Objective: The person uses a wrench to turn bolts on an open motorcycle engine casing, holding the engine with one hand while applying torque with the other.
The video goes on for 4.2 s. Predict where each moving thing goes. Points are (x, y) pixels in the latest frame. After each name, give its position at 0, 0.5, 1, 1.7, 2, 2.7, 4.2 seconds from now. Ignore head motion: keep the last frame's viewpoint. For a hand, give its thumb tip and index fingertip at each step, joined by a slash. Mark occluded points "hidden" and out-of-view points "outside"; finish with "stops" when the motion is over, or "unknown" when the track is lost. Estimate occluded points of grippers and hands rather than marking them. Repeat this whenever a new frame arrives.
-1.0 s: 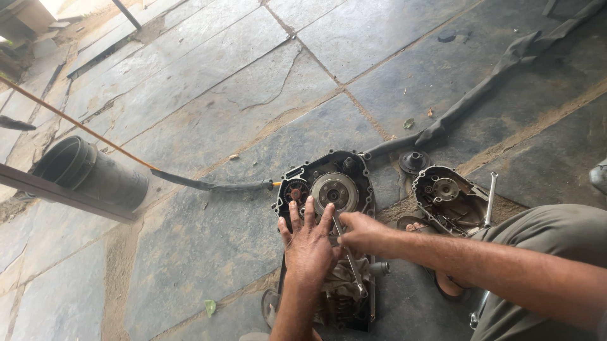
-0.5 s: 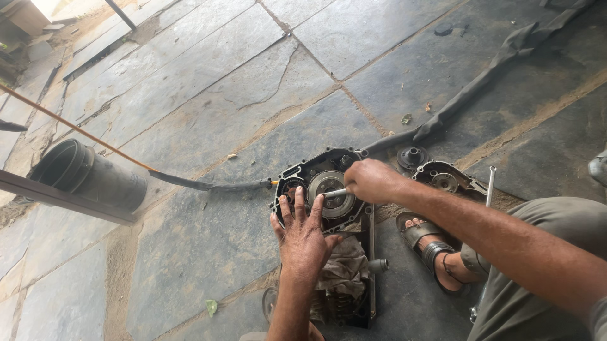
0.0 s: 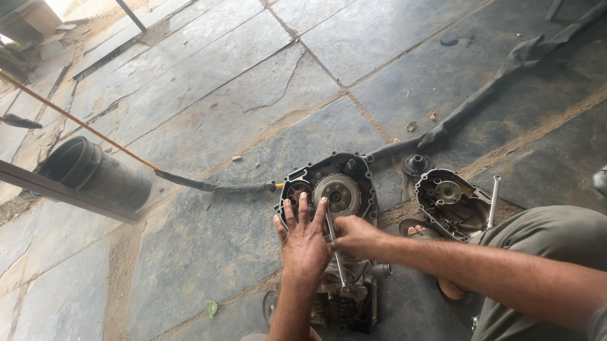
silver combination wrench: (335, 245) (364, 189) (341, 236) (358, 178) (361, 197) (367, 199) (464, 86)
left hand: (331, 244)/(322, 197) (343, 232)/(322, 188) (338, 236)/(324, 190) (345, 242)/(320, 200) (346, 246)/(320, 200) (348, 253)/(329, 204) (303, 248)/(245, 186)
right hand: (330, 243)/(331, 242) (359, 186)/(354, 187) (335, 224)/(338, 230) (354, 181)/(354, 182) (356, 195)/(357, 199) (369, 199)/(358, 203) (450, 72)/(444, 78)

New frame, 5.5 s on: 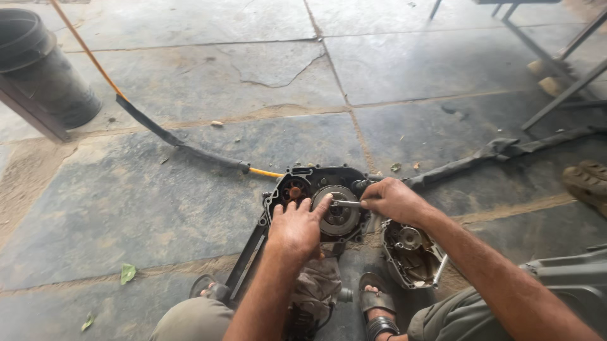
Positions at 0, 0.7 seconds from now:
silver combination wrench: (370, 206) (352, 193)
left hand: (320, 258)/(327, 190) (314, 257)/(310, 191)
right hand: (362, 204)/(362, 203) (345, 191)/(352, 191)

